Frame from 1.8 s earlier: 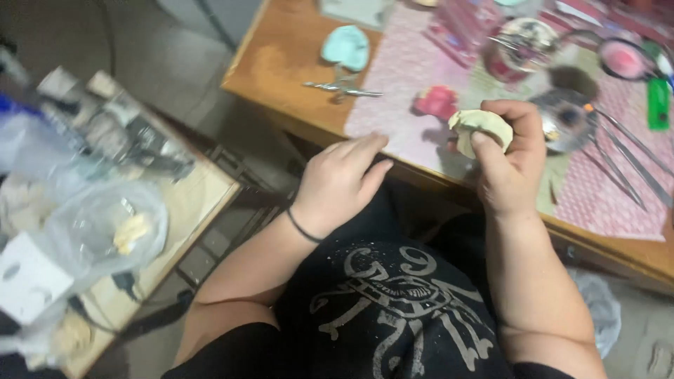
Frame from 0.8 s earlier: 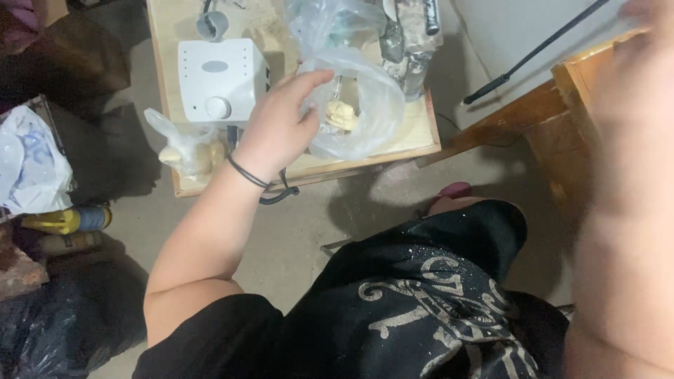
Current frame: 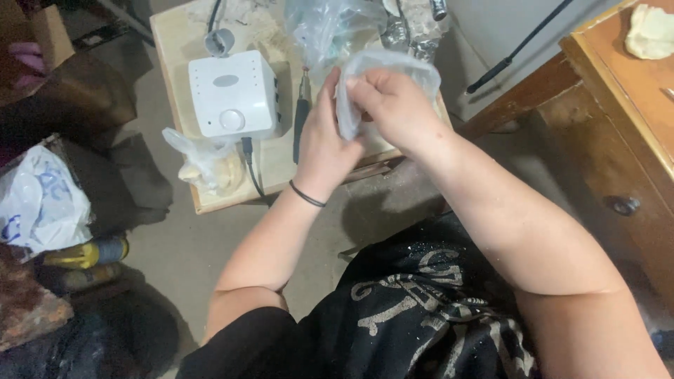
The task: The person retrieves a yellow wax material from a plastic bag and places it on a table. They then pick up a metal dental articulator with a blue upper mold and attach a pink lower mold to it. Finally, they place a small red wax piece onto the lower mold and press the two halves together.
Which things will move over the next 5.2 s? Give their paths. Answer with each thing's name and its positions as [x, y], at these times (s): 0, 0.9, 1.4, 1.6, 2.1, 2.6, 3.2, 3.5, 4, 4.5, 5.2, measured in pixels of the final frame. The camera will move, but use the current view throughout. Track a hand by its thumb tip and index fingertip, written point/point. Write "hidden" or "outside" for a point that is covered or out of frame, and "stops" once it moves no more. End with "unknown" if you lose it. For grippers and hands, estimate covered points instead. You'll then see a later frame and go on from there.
translucent plastic bag: [388, 84] [274, 127] [274, 127] [274, 127] [274, 127] [351, 90] [346, 92] [340, 86] [348, 108] [334, 115] [353, 114]
small clear plastic scrap: hidden [640, 186] [584, 111] hidden hidden hidden hidden hidden hidden hidden hidden
metal articulator with cream plaster base: [349, 111] [349, 111] [349, 111] [349, 111] [349, 111] [349, 111] [349, 111] [338, 114] [364, 87] [432, 113] outside
left hand: [360, 140]/[335, 72] [263, 149]/[203, 122] unknown
right hand: [349, 83]/[359, 111] outside [593, 99]/[595, 103] [555, 103]/[563, 92] [538, 237]/[530, 216] [360, 129]/[353, 122] [373, 98]/[372, 90] [340, 125]/[339, 104] [372, 93]/[365, 72] [434, 128]/[414, 94] outside

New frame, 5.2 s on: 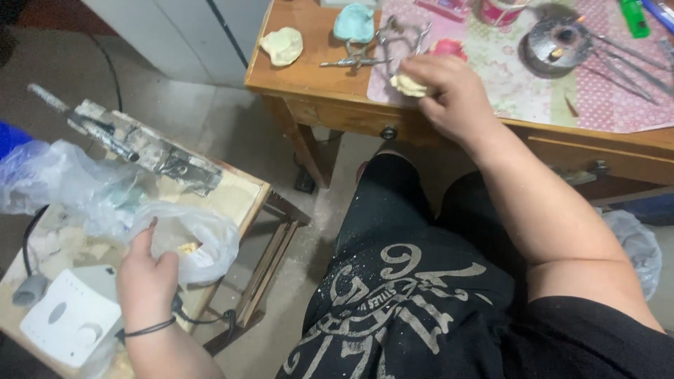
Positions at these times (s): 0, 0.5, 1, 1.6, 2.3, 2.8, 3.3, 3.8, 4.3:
translucent plastic bag: [190, 242] [197, 226] [197, 228] [201, 233] [201, 221] [198, 232] [199, 224] [190, 222] [213, 207]
metal articulator with cream plaster base: [409, 78] [423, 59] hidden hidden [409, 67] stops
small white paper note: [204, 256] [204, 256] hidden hidden [203, 199] [485, 59] hidden hidden hidden
yellow horseshoe-shaped dental cast: [190, 248] [190, 248] [190, 248] [190, 248] [190, 248] [190, 248] [190, 248] [198, 234] [228, 197]
left hand: [162, 259]/[154, 220] [177, 256]/[173, 241] [187, 276]/[179, 258] [194, 277]/[165, 263] [184, 250]/[167, 240] [178, 249]/[168, 226] [183, 252]/[163, 222] [184, 250]/[158, 233] [190, 238]/[186, 218]
right hand: [430, 95]/[403, 64] [435, 78]/[433, 79] [199, 261]/[194, 260] [210, 260]/[211, 245] [205, 196]/[203, 179] [496, 55]/[505, 43] unknown

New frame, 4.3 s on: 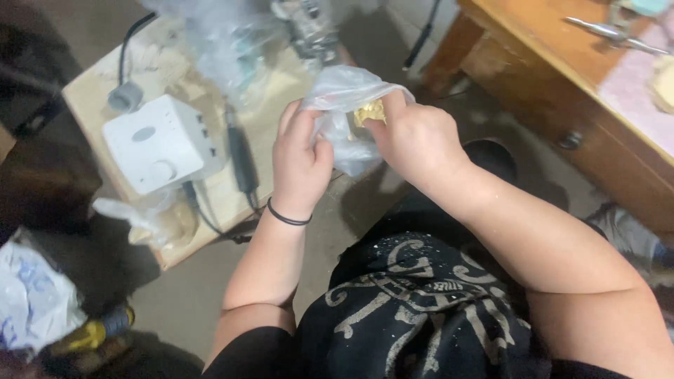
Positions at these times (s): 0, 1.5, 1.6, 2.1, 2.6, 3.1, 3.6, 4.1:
translucent plastic bag: [348, 114] [522, 118] [478, 109] [330, 108] [311, 109] [312, 113] [286, 121] [286, 121]
yellow horseshoe-shaped dental cast: [370, 112] outside stops
left hand: [317, 134]/[326, 112] [480, 140]/[539, 110] [454, 121]/[483, 106] [293, 123]/[313, 86] [275, 132]/[286, 107] [286, 145]/[288, 126] [281, 125]/[283, 105] [455, 117]/[461, 106]
right hand: [377, 122]/[395, 114] [500, 153]/[515, 129] [460, 145]/[480, 120] [313, 118]/[316, 119] [290, 127]/[295, 125] [305, 110]/[305, 127] [569, 112]/[566, 110] outside

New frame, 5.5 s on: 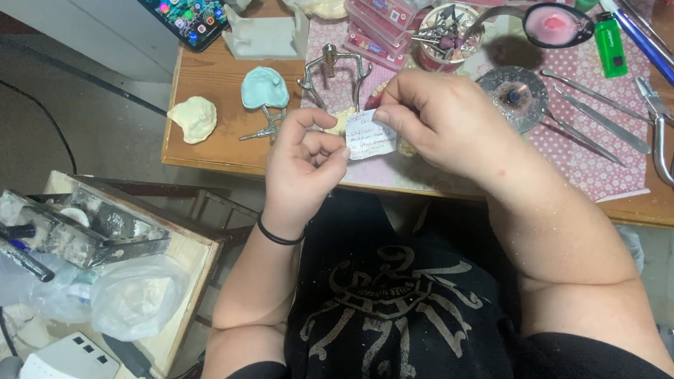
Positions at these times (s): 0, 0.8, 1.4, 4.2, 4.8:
small white paper note: [370, 135] [361, 144] [353, 156] [148, 278] [147, 286]
left hand: [345, 153]/[332, 130] [343, 153]/[344, 132] [331, 149]/[328, 157] [156, 288]/[160, 283] [196, 267]/[186, 261]
right hand: [380, 111]/[392, 116] [375, 131]/[383, 135] [384, 140]/[369, 130] [430, 89]/[412, 76] [468, 144]/[466, 140]

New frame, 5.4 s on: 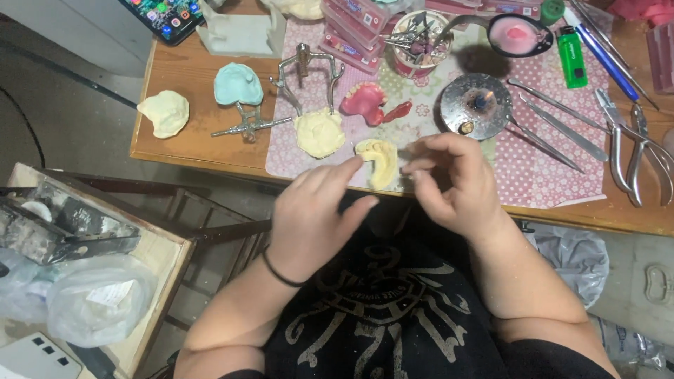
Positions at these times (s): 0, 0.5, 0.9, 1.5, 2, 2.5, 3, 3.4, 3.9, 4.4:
yellow horseshoe-shaped dental cast: [379, 161] [384, 167] [322, 132] [323, 130] [321, 131] [320, 130] [324, 129] [325, 128] [324, 132] [327, 143]
left hand: [370, 200]/[361, 164] [383, 186]/[381, 170] [313, 156]/[312, 118] [311, 150]/[318, 135] [300, 146]/[309, 140] [305, 141]/[305, 136] [317, 142]/[308, 139] [316, 145]/[309, 143] [320, 154]/[307, 142] [330, 170]/[320, 147]
right hand: [413, 171]/[429, 144] [423, 162]/[433, 139] [420, 161]/[430, 136] [342, 148]/[336, 104] [338, 147]/[334, 121] [340, 144]/[336, 114] [346, 140]/[342, 102] [350, 146]/[343, 98] [336, 152]/[336, 107] [343, 167]/[336, 125]

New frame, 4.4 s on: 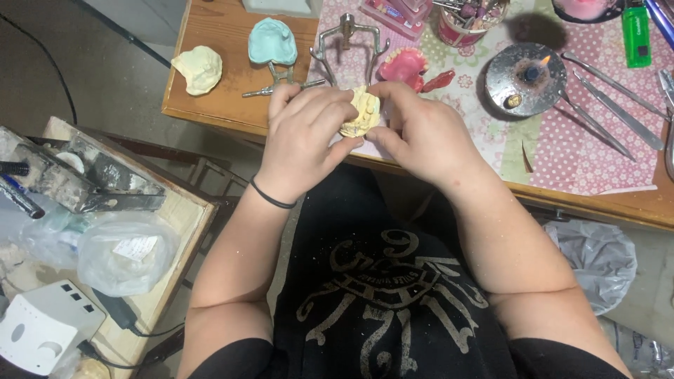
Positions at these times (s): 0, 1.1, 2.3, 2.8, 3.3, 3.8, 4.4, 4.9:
pale cream plaster cast: [198, 69] [198, 69] [198, 69] [198, 69] [198, 69] [198, 69] [198, 69] [169, 228]
metal articulator with cream plaster base: [352, 83] [352, 83] [352, 83] [352, 83] [345, 88] [341, 84] [346, 85] [367, 77]
yellow horseshoe-shaped dental cast: [360, 112] [358, 108] [354, 109] [354, 109] [352, 112] [349, 108] [355, 109] [372, 98]
metal articulator half with blue mold: [272, 43] [272, 43] [249, 58] [166, 95] [141, 148] [242, 85] [269, 63] [269, 63]
left hand: [362, 139]/[355, 113] [373, 139]/[339, 73] [258, 70]/[229, 47] [196, 99]/[153, 75] [163, 145]/[141, 122] [255, 102]/[228, 63] [237, 78]/[190, 18] [189, 230]/[166, 209]
right hand: [375, 136]/[373, 92] [380, 129]/[384, 73] [429, 101]/[439, 89] [362, 48]/[381, 49] [370, 42]/[388, 53] [360, 38]/[376, 34] [371, 36]/[383, 24] [378, 29]/[370, 16]

